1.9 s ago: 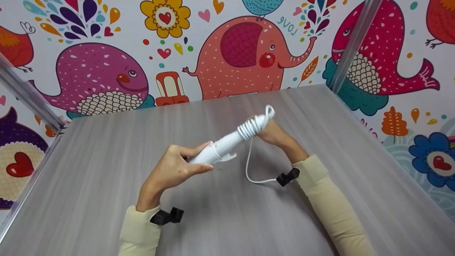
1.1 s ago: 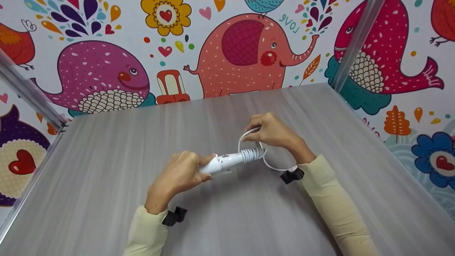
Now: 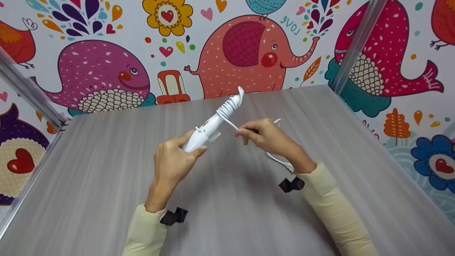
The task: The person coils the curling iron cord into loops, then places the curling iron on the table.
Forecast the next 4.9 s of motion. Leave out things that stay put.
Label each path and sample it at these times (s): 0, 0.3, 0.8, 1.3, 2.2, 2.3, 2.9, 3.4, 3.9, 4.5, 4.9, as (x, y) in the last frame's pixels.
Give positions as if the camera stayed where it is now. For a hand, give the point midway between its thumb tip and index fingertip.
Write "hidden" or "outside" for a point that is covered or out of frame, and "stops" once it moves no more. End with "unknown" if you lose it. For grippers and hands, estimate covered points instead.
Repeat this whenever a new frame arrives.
white curling iron with cord: (209, 128) (213, 131) (222, 137) (229, 158) (229, 162) (226, 158) (218, 139) (211, 132) (216, 132) (227, 145) (228, 155)
left hand: (200, 142) (203, 144) (211, 152) (216, 169) (219, 171) (217, 167) (210, 151) (205, 144) (208, 144) (217, 157) (214, 165)
right hand: (236, 139) (238, 139) (240, 141) (245, 150) (242, 150) (239, 147) (233, 134) (232, 138) (235, 138) (243, 134) (244, 138)

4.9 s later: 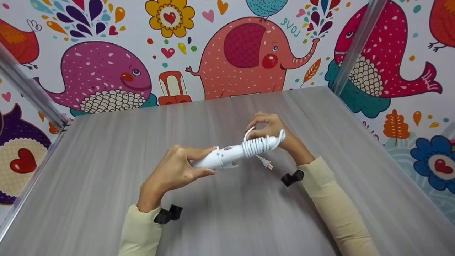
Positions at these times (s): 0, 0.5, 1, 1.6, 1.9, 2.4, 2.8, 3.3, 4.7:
white curling iron with cord: (229, 154) (226, 167) (224, 152) (212, 137) (206, 131) (207, 130) (212, 132) (222, 150) (227, 165)
left hand: (215, 165) (211, 172) (213, 163) (202, 149) (198, 143) (198, 143) (202, 146) (208, 162) (215, 173)
right hand: (245, 138) (243, 150) (237, 144) (229, 143) (228, 144) (233, 144) (240, 143) (245, 136) (236, 149)

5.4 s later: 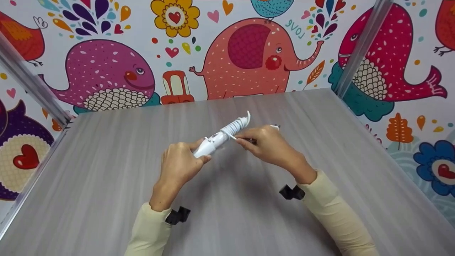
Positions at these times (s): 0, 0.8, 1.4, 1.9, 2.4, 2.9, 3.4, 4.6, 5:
white curling iron with cord: (216, 140) (216, 133) (220, 137) (225, 143) (226, 154) (230, 176) (230, 176) (219, 159) (221, 168)
left hand: (207, 151) (208, 145) (210, 149) (214, 155) (215, 163) (217, 181) (219, 183) (211, 166) (215, 173)
right hand: (235, 145) (237, 148) (239, 143) (240, 142) (241, 144) (242, 163) (240, 160) (228, 151) (227, 151)

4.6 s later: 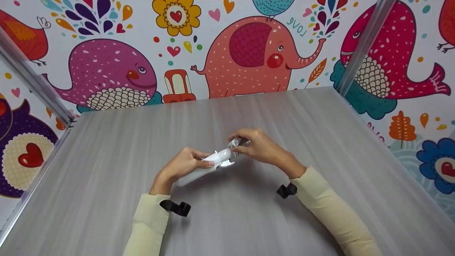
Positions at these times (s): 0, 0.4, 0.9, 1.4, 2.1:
white curling iron with cord: (220, 157) (223, 166) (225, 162) (221, 161) (219, 154)
left hand: (213, 164) (216, 171) (216, 169) (210, 166) (208, 155)

